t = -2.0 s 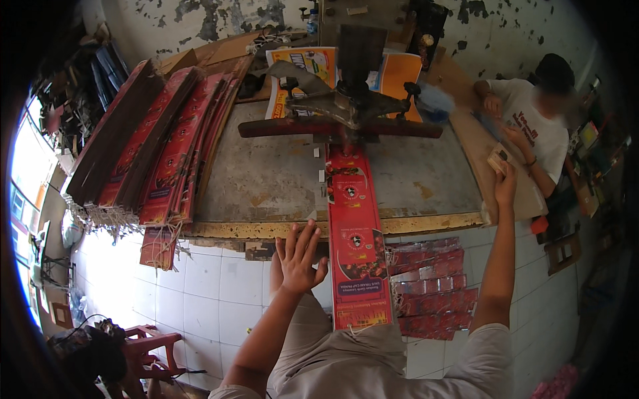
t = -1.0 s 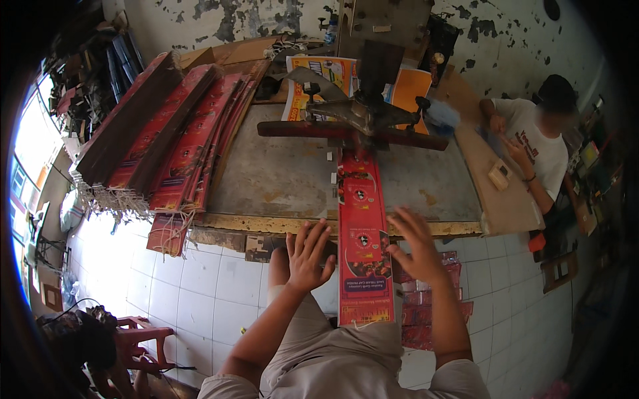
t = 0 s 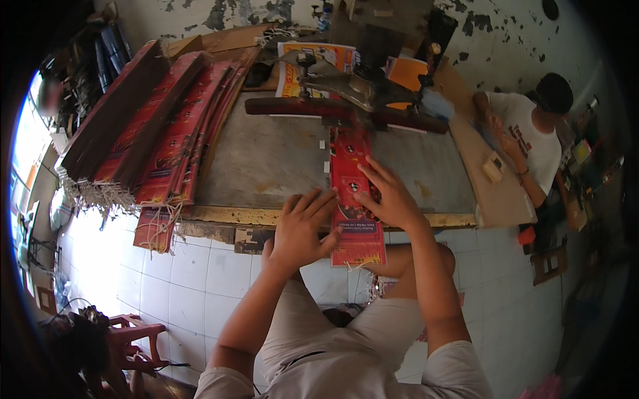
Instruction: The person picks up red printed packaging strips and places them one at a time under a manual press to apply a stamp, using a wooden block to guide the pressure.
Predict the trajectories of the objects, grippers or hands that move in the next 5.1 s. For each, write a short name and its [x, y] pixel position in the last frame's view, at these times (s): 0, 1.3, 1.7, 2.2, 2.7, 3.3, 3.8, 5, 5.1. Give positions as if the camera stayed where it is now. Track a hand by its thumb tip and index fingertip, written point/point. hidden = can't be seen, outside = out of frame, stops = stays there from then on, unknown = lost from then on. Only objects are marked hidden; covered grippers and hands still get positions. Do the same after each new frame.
wooden block: [493, 169] [493, 169] [493, 169] [491, 165] [494, 165] [492, 167] [439, 191] [351, 155] [351, 156]
right hand: [357, 196]/[364, 165] [360, 196]/[370, 170] [363, 193]/[370, 171] [483, 174]/[491, 162] [480, 176]/[486, 165] [488, 176]/[492, 165] [445, 224]/[445, 202] [355, 179]/[358, 159] [355, 178]/[359, 158]

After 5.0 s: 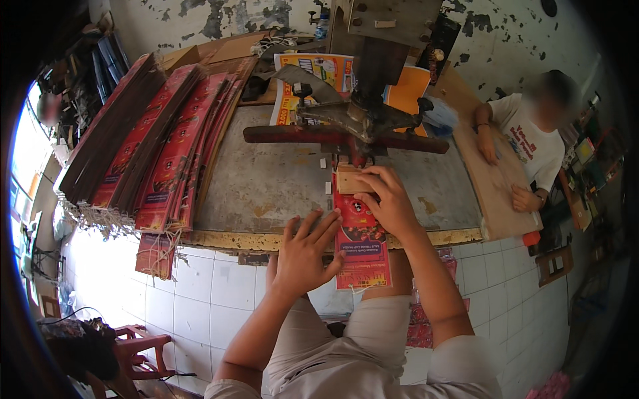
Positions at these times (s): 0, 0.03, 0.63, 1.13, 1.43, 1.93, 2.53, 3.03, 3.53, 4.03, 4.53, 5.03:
wooden block: [352, 180] [353, 180] [432, 201] [495, 178] stops
red printed packaging strip: [357, 202] [358, 203] [355, 199] [355, 199] [355, 199] [355, 199] [348, 184] [353, 169] [351, 161] [353, 170] stops
left hand: [339, 252]/[338, 218] [339, 252]/[338, 218] [322, 265]/[317, 237] [320, 264]/[317, 239] [321, 265]/[318, 241] [301, 233]/[298, 214] [323, 134]/[322, 118] [331, 132]/[334, 118] [317, 140]/[316, 128] [332, 232]/[327, 198] [335, 233]/[335, 208] [337, 232]/[337, 208]
right hand: [358, 197]/[361, 176] [358, 196]/[362, 176] [435, 226]/[442, 210] [494, 189]/[500, 178] [495, 192]/[501, 179] [403, 263]/[411, 231] [358, 293]/[363, 259] [361, 272]/[364, 236] [360, 249]/[362, 217] [360, 235]/[361, 208] stops

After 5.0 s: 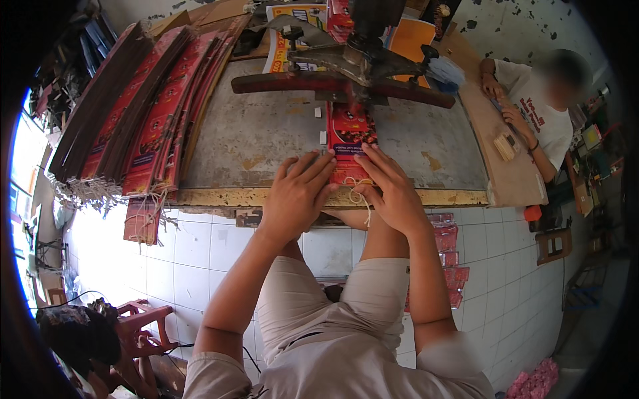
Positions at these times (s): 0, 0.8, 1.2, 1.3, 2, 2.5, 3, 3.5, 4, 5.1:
wooden block: [504, 146] [505, 145] [462, 156] [420, 168] [349, 127] [349, 125] [369, 159] [504, 141] stops
red printed packaging strip: [351, 122] [351, 118] [352, 118] [349, 118] [346, 100] [347, 107] [351, 115] [351, 115] [351, 115] [350, 104]
left hand: [333, 186]/[333, 161] [380, 217]/[374, 180] [381, 216]/[374, 180] [379, 216]/[372, 182] [380, 218]/[375, 179] [383, 220]/[376, 183] [353, 233]/[353, 206] [318, 219]/[307, 199] [317, 221]/[307, 203] [321, 218]/[314, 196]
right hand: [355, 190]/[360, 157] [501, 151]/[504, 138] [465, 183]/[464, 165] [433, 201]/[429, 179] [359, 148]/[351, 128] [358, 149]/[360, 129] [386, 191]/[389, 172] [503, 151]/[507, 145] [504, 155]/[510, 146] [368, 183]/[356, 159]

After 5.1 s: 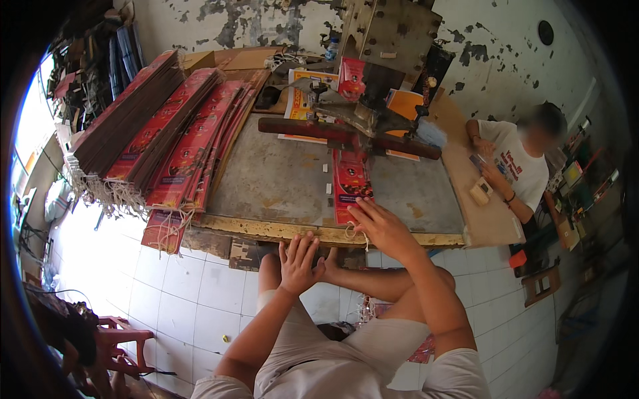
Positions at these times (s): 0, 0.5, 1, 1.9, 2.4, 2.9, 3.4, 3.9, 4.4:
red printed packaging strip: [351, 163] [427, 226] hidden hidden hidden hidden hidden hidden hidden
red printed packaging strip: hidden hidden [197, 148] [247, 243] [399, 282] [355, 257] stops
left hand: [320, 258]/[315, 238] [281, 239]/[277, 219] [166, 215]/[159, 193] [323, 371]/[334, 342] [353, 284]/[357, 254] [338, 247]/[339, 218] stops
right hand: [362, 228]/[354, 208] [516, 286]/[514, 277] unknown

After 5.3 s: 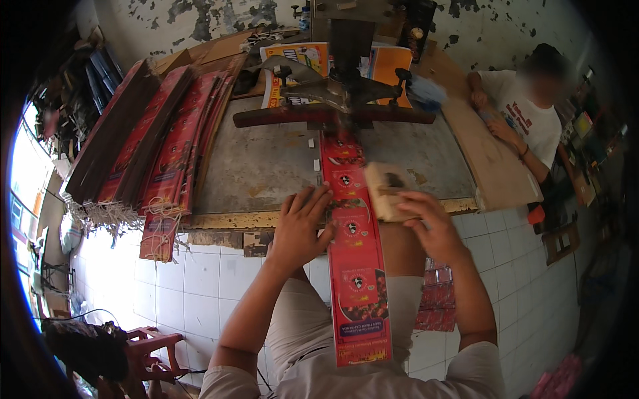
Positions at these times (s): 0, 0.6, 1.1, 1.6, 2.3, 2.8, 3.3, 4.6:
wooden block: [387, 191] [340, 155] [342, 153] [467, 153] [492, 151] stops
red printed packaging strip: [353, 237] [355, 236] [354, 236] [354, 237] [354, 237] [354, 237] [352, 229] [351, 216]
left hand: [332, 223]/[329, 193] [333, 223]/[329, 192] [333, 225]/[330, 194] [315, 239]/[311, 214] [317, 242]/[309, 222] [321, 242]/[314, 220] [344, 266]/[335, 240] [326, 233]/[334, 201]
right hand: [411, 218]/[402, 201] [352, 172]/[344, 157] [353, 171]/[353, 155] [467, 171]/[471, 158] [492, 163]/[497, 151] [483, 165]/[493, 152] [360, 232]/[361, 198] [363, 204]/[368, 174]

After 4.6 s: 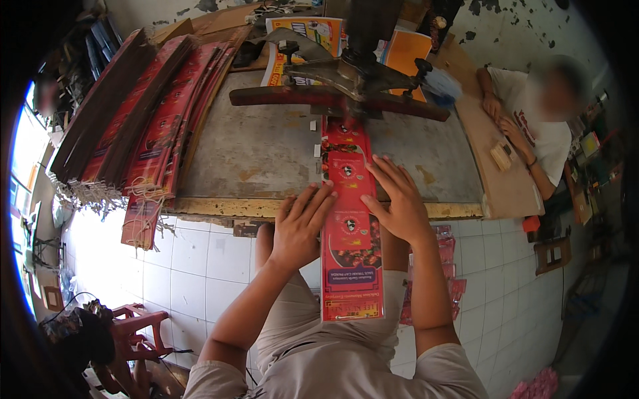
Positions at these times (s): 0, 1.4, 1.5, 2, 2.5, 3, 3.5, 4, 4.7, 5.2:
wooden block: [501, 156] [466, 158] [432, 173] [344, 147] [345, 144] [352, 153] [500, 154] [502, 153] [517, 161] [517, 161]
left hand: [320, 226]/[332, 192] [324, 225]/[332, 193] [326, 226]/[332, 193] [331, 224]/[333, 192] [319, 225]/[334, 194] [327, 228]/[331, 194] [317, 237]/[312, 209] [315, 241]/[309, 215] [324, 245]/[309, 214] [335, 259]/[334, 233]
right hand: [364, 198]/[371, 166] [470, 186]/[470, 167] [439, 209]/[439, 186] [353, 169]/[343, 149] [351, 162]/[344, 142] [356, 172]/[357, 153] [495, 161]/[499, 150] [500, 168]/[503, 155] [413, 241]/[419, 211] [387, 299]/[381, 245]

